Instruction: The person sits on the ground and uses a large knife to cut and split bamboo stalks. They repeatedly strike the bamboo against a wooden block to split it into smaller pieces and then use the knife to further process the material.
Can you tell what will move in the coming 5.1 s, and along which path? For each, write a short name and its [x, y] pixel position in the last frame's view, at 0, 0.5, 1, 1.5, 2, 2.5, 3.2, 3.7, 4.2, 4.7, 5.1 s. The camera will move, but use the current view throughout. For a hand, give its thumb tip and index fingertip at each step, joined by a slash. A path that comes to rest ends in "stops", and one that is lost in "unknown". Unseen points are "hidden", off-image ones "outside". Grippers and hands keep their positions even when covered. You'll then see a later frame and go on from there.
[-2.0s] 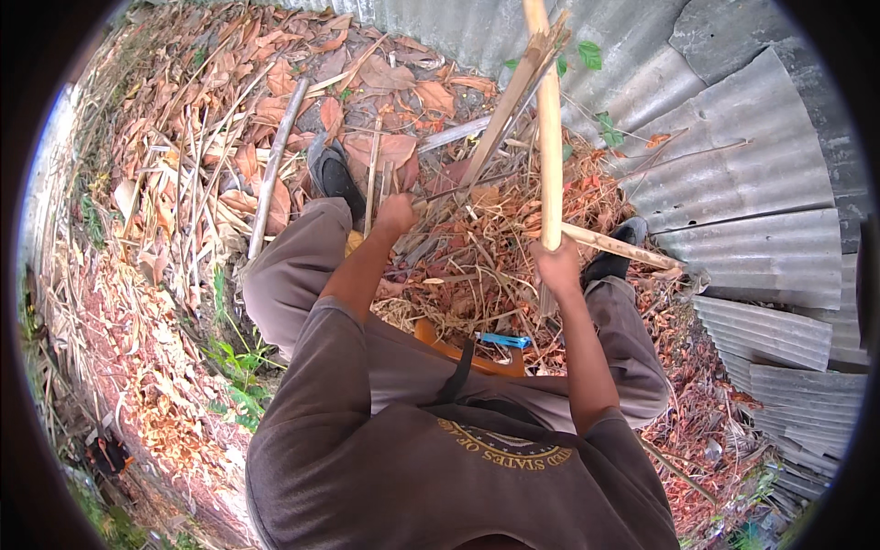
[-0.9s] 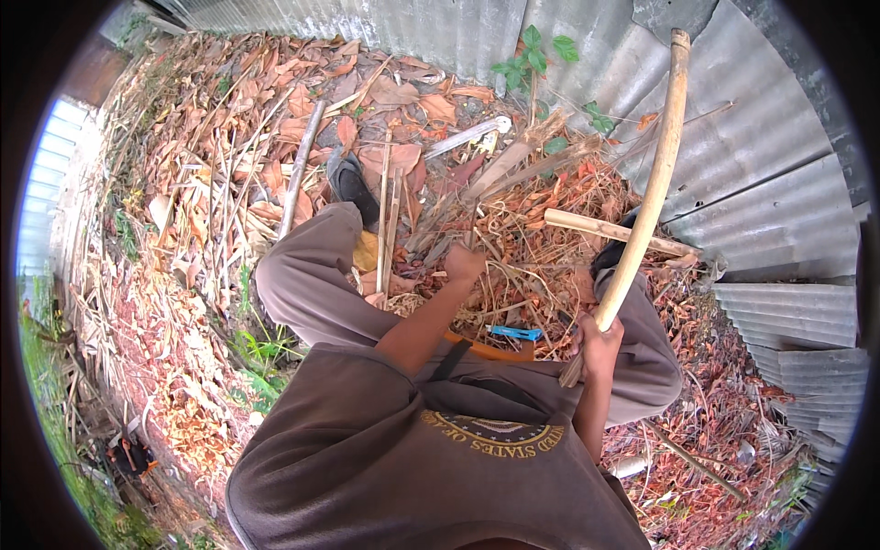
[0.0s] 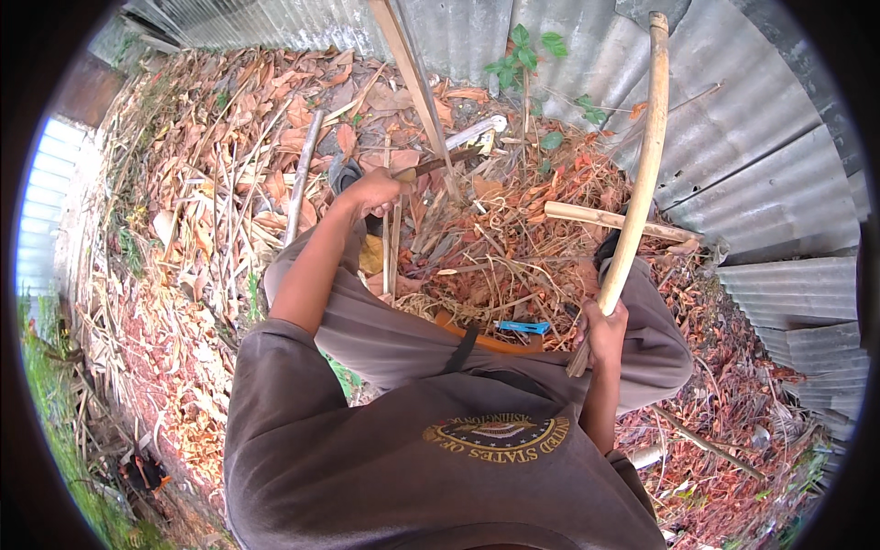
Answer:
large knife: [429, 166] [476, 183] [459, 193] [463, 180] [463, 176] [476, 180] [475, 189] [474, 193] [472, 195] [467, 208] [477, 201]
thick bamboo club: [643, 192] [566, 185] [508, 199] [502, 197] [730, 203] [722, 162] [524, 175] [523, 176] [522, 172] [522, 166] [602, 154]
split bamboo stalk: [418, 89] [524, 103] [515, 105] [488, 99] [463, 110] [499, 103] [510, 100] [502, 93] [486, 103] [493, 120] [491, 111]
left hand: [413, 190]/[401, 192] [447, 212]/[436, 207] [433, 212]/[426, 202] [440, 208]/[425, 201] [424, 206]/[414, 206] [438, 209]/[432, 204] [442, 205]/[436, 202] [436, 210]/[430, 204] [432, 203]/[423, 198] [435, 221]/[427, 215] [439, 224]/[430, 218]
right hand: [587, 302]/[592, 300] [550, 284]/[555, 286] [518, 287]/[521, 291] [505, 263]/[517, 265] [699, 201]/[657, 185] [697, 159]/[659, 173] [545, 242]/[550, 244] [519, 238]/[527, 259] [515, 235]/[522, 255] [512, 264]/[518, 277] [550, 251]/[552, 249]

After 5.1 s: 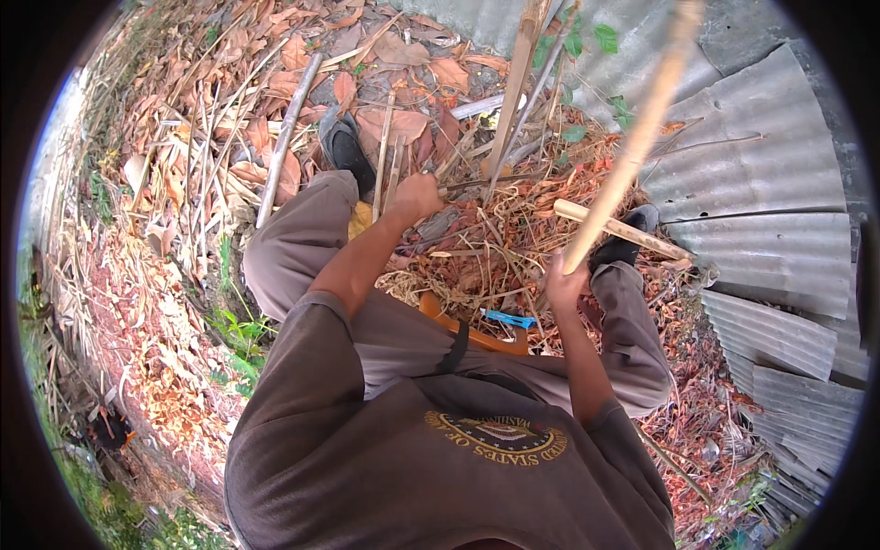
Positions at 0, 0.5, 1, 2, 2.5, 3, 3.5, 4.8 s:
large knife: [481, 183] [482, 187] [486, 165] [483, 149] [482, 152] [472, 148] [474, 159] [480, 167]
thick bamboo club: [627, 165] [613, 159] [591, 165] [549, 186] [743, 307] [736, 251] [745, 297] [649, 155]
split bamboo stalk: [514, 89] [534, 96] [512, 75] [500, 74] [504, 88] [481, 80] stops
left hand: [437, 202]/[427, 194] [439, 203]/[428, 194] [442, 188]/[430, 180] [439, 177]/[427, 172] [441, 179]/[429, 176] [436, 177]/[424, 175] [438, 187]/[426, 184] [436, 195]/[424, 191]
right hand: [554, 253]/[555, 250] [585, 263]/[588, 264] [563, 255]/[559, 262] [548, 243]/[535, 264] [703, 298]/[683, 262] [674, 253]/[646, 249] [719, 285]/[698, 254] [592, 251]/[593, 258]

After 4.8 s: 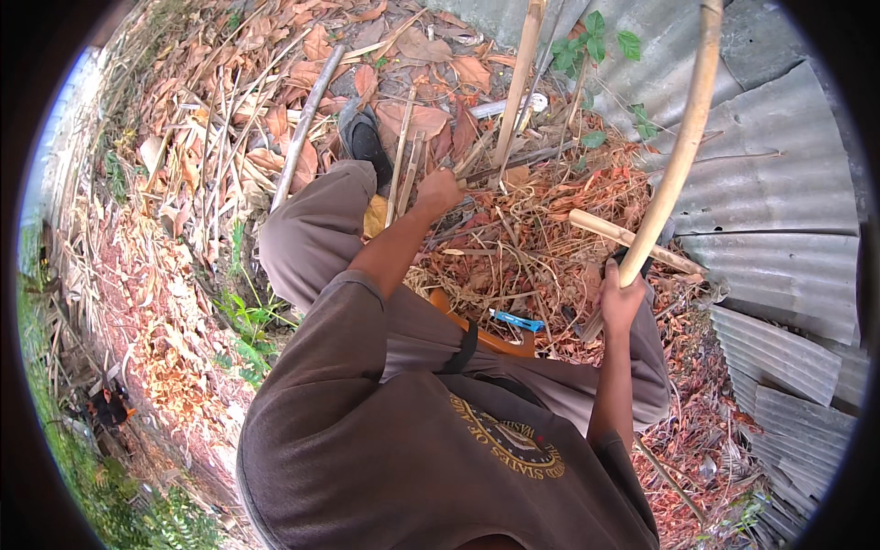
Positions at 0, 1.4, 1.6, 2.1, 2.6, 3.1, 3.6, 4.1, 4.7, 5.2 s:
large knife: [506, 166] [498, 125] [476, 135] [525, 141] [504, 132] [499, 152] [487, 147] [494, 154] [618, 192] [541, 200]
thick bamboo club: [677, 172] [680, 275] [669, 267] [644, 168] [652, 161] [672, 173] [707, 173] [750, 188] [733, 444] [737, 439]
split bamboo stalk: [520, 80] [496, 38] [436, 55] [588, 79] [539, 79] [561, 91] [518, 64] [553, 72] [677, 117] [577, 126]
left hand: [459, 190]/[448, 185] [468, 124]/[444, 119] [443, 146]/[423, 139] [493, 158]/[476, 152] [467, 156]/[454, 140] [459, 172]/[452, 164] [451, 172]/[441, 168] [458, 176]/[446, 170] [634, 204]/[609, 189] [496, 217]/[487, 209]
right hand: [610, 262]/[611, 269] [606, 320]/[606, 326] [600, 317]/[601, 321] [589, 255]/[586, 266] [607, 246]/[596, 258] [611, 258]/[597, 267] [620, 249]/[606, 261] [668, 265]/[657, 278] [673, 455]/[665, 454] [675, 445]/[663, 443]

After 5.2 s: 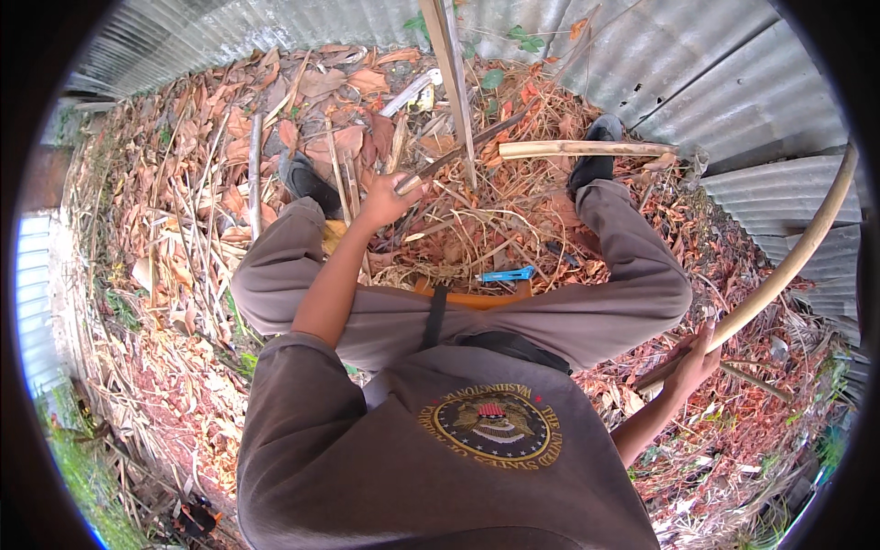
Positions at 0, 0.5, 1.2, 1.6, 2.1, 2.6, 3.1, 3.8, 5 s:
large knife: [457, 154] [461, 155] [473, 165] [480, 164] [477, 167] [479, 164] [468, 160] [468, 159] [461, 166]
thick bamboo club: [777, 282] [527, 124] [508, 144] [617, 107] [639, 96] [579, 107] [631, 105] [785, 218] [639, 111]
split bamboo stalk: [451, 76] [462, 59] [517, 83] [505, 82] [514, 86] [517, 84] [470, 68] [469, 70] [467, 96]
left hand: [424, 188]/[415, 187] [426, 182]/[413, 174] [432, 182]/[426, 176] [433, 187]/[427, 176] [439, 189]/[431, 177] [440, 185]/[435, 176] [425, 187]/[420, 180] stops
right hand: [712, 321]/[700, 327] [527, 219]/[534, 223] [538, 224]/[552, 217] [563, 178]/[560, 185] [559, 188]/[559, 196] [559, 196]/[556, 193] [614, 194]/[622, 202] [755, 202]/[744, 201] [557, 135]/[557, 144]

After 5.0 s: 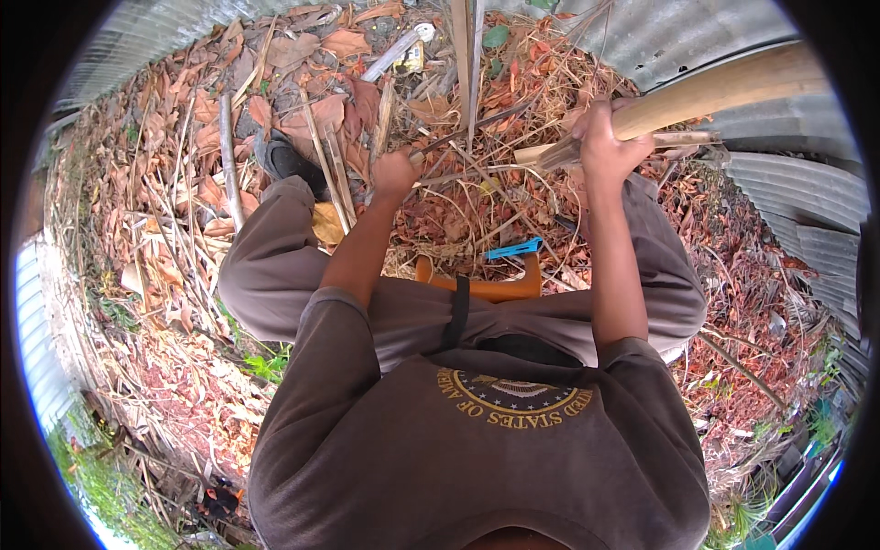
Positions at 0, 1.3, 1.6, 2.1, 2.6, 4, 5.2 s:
large knife: [461, 133] [530, 116] [546, 151] [468, 134] [446, 185] outside outside
split bamboo stalk: [465, 55] [616, 17] [566, 16] [506, 20] [364, 61] outside hidden
left hand: [417, 162]/[412, 150] [551, 177]/[531, 179] [576, 186]/[556, 182] [514, 214]/[501, 192] [413, 34]/[377, 21] [151, 75]/[158, 75] [209, 106]/[182, 106]
right hand: [580, 115]/[580, 126] [654, 329]/[656, 332] [661, 239]/[653, 230] [491, 180]/[501, 176] [458, 215]/[469, 204] [390, 57]/[412, 61] outside

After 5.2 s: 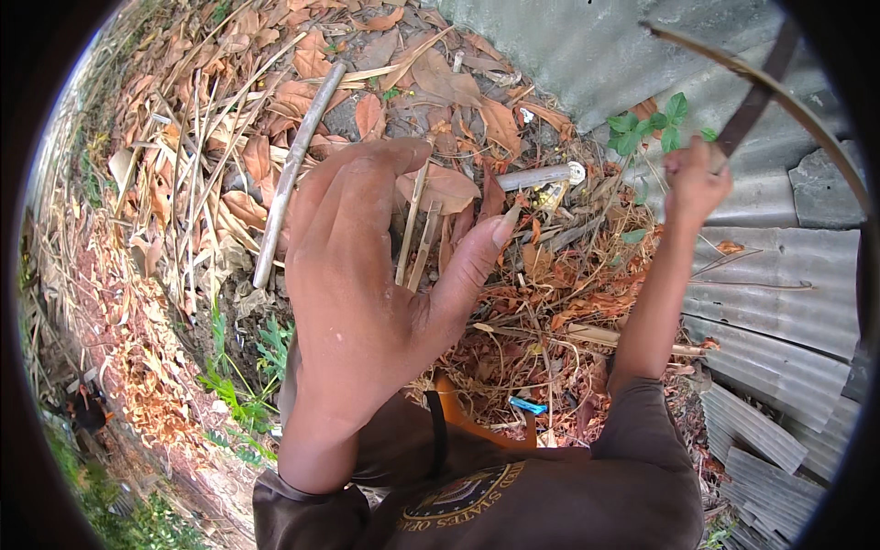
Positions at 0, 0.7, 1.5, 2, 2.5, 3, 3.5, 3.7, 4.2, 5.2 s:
large knife: [753, 103] [770, 111] [589, 150] [591, 182] [539, 303] [522, 284] [512, 295] [518, 295] [533, 309] [533, 343]
split bamboo stalk: [784, 94] [784, 73] [693, 165] [670, 75] [573, 197] [530, 200] [474, 175] [496, 179] [511, 208] [383, 219]
left hand: [493, 223]/[444, 155] [508, 314]/[485, 233] [523, 326]/[516, 267] [624, 215]/[541, 93] [589, 254]/[584, 241] [564, 236]/[564, 219] [520, 202]/[518, 200] [539, 213]/[534, 214] [555, 203]/[540, 230] [393, 67]/[394, 178]
right hand: [703, 156]/[698, 171] [695, 141]/[693, 156] [592, 186]/[591, 193] [608, 251]/[618, 248] [542, 335]/[555, 342] [514, 331]/[522, 328] [500, 353]/[505, 359] [511, 349]/[519, 348] [520, 350]/[519, 357] [529, 390]/[532, 389]

